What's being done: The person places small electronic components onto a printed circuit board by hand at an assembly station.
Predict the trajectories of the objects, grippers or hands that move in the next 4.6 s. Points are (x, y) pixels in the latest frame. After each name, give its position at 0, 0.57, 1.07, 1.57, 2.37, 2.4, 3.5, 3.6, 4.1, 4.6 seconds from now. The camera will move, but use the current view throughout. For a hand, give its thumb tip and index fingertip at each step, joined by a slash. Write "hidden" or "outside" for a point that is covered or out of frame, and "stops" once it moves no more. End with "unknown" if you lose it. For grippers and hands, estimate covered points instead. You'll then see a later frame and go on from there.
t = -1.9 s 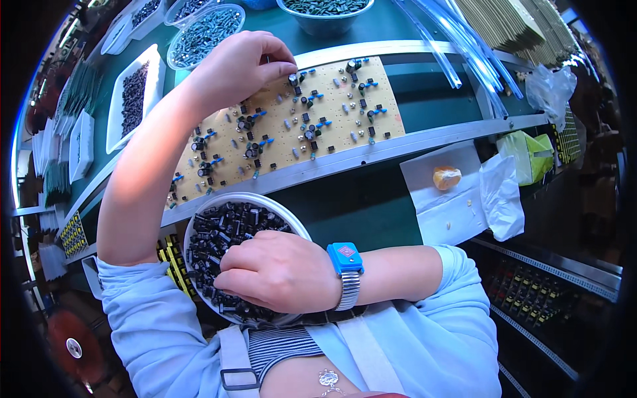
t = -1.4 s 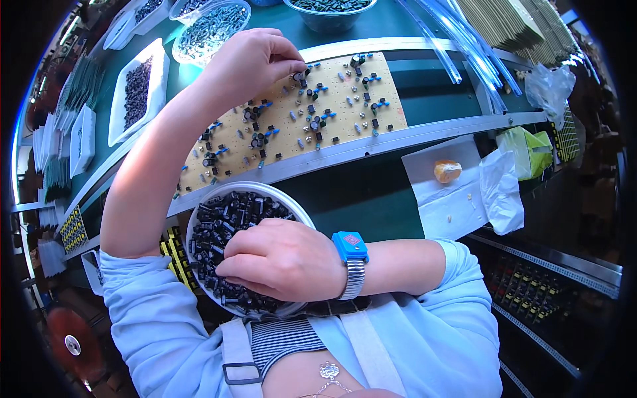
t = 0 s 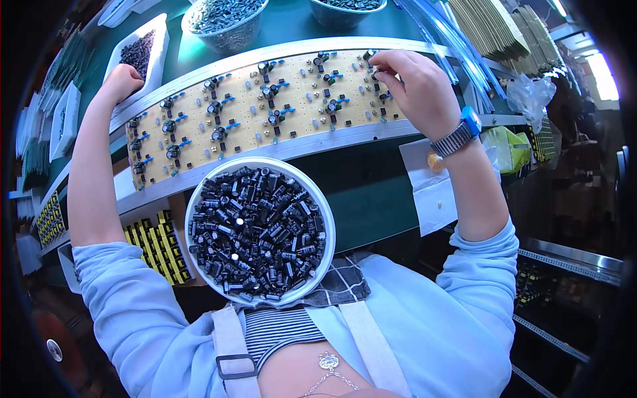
small black capacitor: hidden hidden hidden hidden hidden hidden hidden hidden (308, 117) (323, 77)
left hand: (138, 85)/(138, 84) (131, 59)/(134, 55) (316, 95)/(339, 62) (297, 74)/(323, 48) (262, 226)/(284, 208) (262, 249)/(282, 235) (261, 250)/(275, 240) (261, 249)/(277, 240) (299, 128)/(309, 116) (326, 75)/(312, 75)
right hand: (381, 71)/(374, 56) (381, 72)/(375, 58) (381, 77)/(379, 68) (280, 238)/(277, 229) (376, 124)/(361, 102) (391, 106)/(380, 84) (395, 102)/(386, 91) (394, 101)/(385, 90) (390, 102)/(381, 89) (387, 105)/(378, 96)

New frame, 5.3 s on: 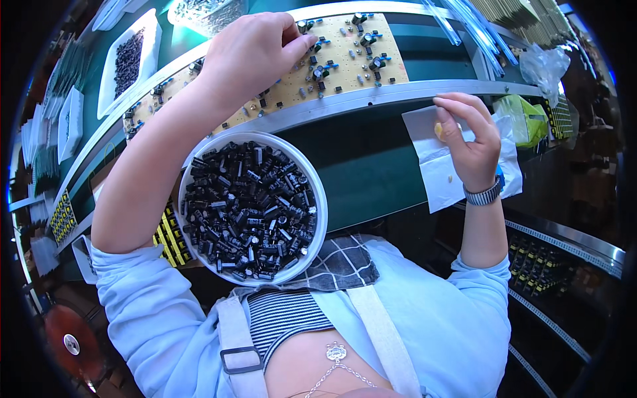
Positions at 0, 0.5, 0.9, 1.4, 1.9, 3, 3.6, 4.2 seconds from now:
peeled orange piece: (440, 131) (442, 125) (449, 124) (413, 136) (413, 143) (450, 132) stops
single orange segment: hidden hidden hidden hidden hidden (413, 243) (435, 198) (433, 178)
left hand: (310, 38)/(290, 42) (306, 38)/(284, 43) (311, 41)/(288, 39) (397, 170)/(426, 126) (400, 184)/(415, 146) (389, 274)/(405, 216) (428, 225)/(432, 179) (426, 194)/(465, 143)
right hand: (442, 115)/(439, 102) (439, 135)/(457, 113) (437, 133)/(456, 109) (433, 158)/(400, 112) (415, 181)/(420, 134) (435, 174)/(448, 150) (434, 210)/(448, 204) (447, 188)/(458, 190)

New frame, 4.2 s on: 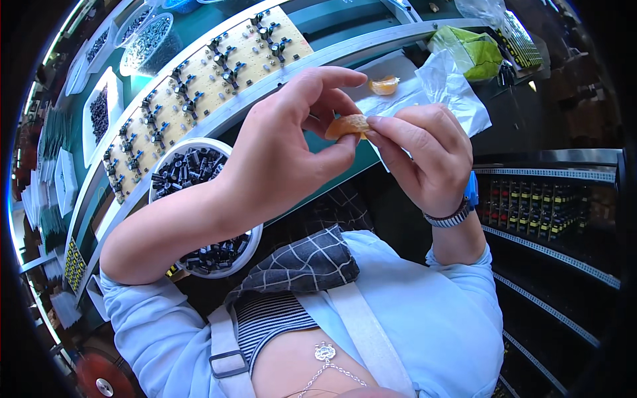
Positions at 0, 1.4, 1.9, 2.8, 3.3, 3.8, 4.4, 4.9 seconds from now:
white bowl of black capacitors: (206, 207) (206, 207) (206, 207) (219, 202) (218, 205) (79, 197) (73, 161) (85, 155)
single orange segment: (348, 126) (368, 176) outside hidden hidden hidden hidden hidden
left hand: (347, 145)/(365, 80) (354, 201)/(387, 120) outside (179, 227)/(199, 205) (164, 232)/(187, 204) (66, 231)/(77, 204) (68, 182)/(75, 175) (80, 176)/(87, 173)
right hand: (376, 134)/(379, 129) (405, 120)/(408, 117) (412, 111)/(421, 117) (286, 155)/(295, 156) (277, 160)/(285, 159) (87, 130)/(97, 129) (180, 0)/outside (171, 8)/(176, 13)

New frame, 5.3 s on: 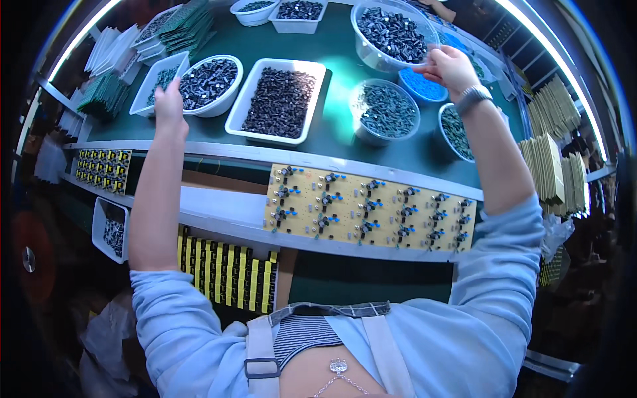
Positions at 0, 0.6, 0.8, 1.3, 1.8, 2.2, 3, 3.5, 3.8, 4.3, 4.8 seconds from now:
clear plastic tub of black capacitors: (394, 36) (369, 298) (359, 289) (354, 297) stops
tan printed circuit board panel: (380, 208) (380, 208) (384, 209) (418, 214) (430, 217) (430, 211) stops
left hand: (173, 80)/(177, 78) (268, 202)/(264, 177) (266, 209)/(258, 184) (312, 218)/(300, 187) (323, 219)/(310, 187) (296, 213)/(290, 175) (338, 247)/(349, 217) (353, 245)/(365, 220) (328, 264)/(339, 244) (328, 328)/(323, 320) (325, 335)/(322, 326)
right hand: (431, 55)/(424, 52) (415, 298)/(406, 278) (403, 291)/(396, 274) (389, 376)/(361, 387) (399, 397)/outside (463, 332)/(450, 336) (473, 318)/(478, 312) (383, 325)/(380, 322) (383, 336)/(385, 332) (359, 303)/(353, 294) (363, 299)/(353, 292)

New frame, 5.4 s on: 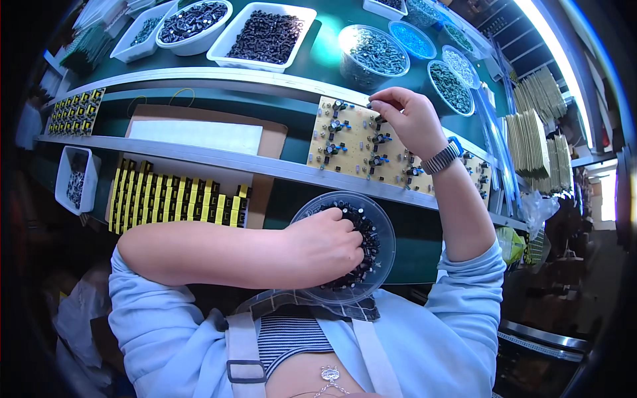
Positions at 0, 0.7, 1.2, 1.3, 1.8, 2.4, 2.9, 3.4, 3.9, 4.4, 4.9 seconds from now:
small black capacitor: hidden hidden hidden hidden hidden hidden hidden hidden hidden (333, 168) (319, 114)
left hand: (338, 259)/(344, 252) (337, 261)/(352, 252) (341, 258)/(354, 250) (343, 258)/(355, 253) (320, 94)/(324, 88) (320, 92)/(313, 94) (322, 95)/(314, 90) (336, 263)/(342, 254) (337, 262)/(335, 258) (318, 170)/(333, 161) (314, 113)/(315, 112)
right hand: (377, 107)/(373, 102) (379, 112)/(372, 107) (376, 111)/(367, 102) (375, 115)/(368, 105) (339, 262)/(330, 246) (340, 263)/(325, 252) (346, 246)/(332, 238) (375, 126)/(377, 126) (367, 122)/(380, 125) (358, 168)/(373, 170) (332, 265)/(331, 255)

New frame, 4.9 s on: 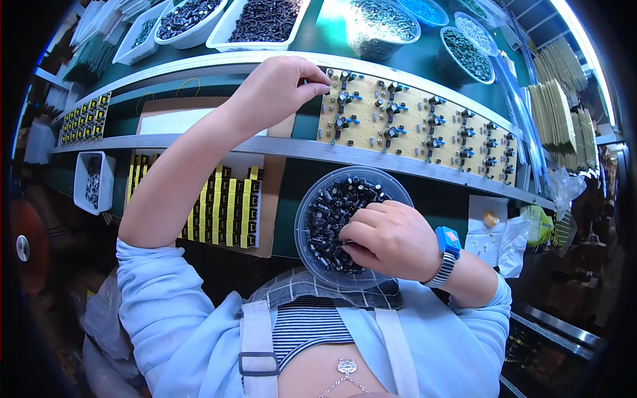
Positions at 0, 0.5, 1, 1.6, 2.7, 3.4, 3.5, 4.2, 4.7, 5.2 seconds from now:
left hand: (323, 88)/(325, 88) (325, 86)/(315, 89) (340, 71)/(321, 67) (232, 16)/(268, 8) (146, 18)/outside outside outside (182, 6)/outside (113, 68)/outside unknown
right hand: (352, 247)/(350, 235) (351, 242)/(343, 233) (368, 236)/(357, 222) (513, 186)/(516, 164) (571, 175)/(580, 167) (613, 195)/(620, 197) unknown

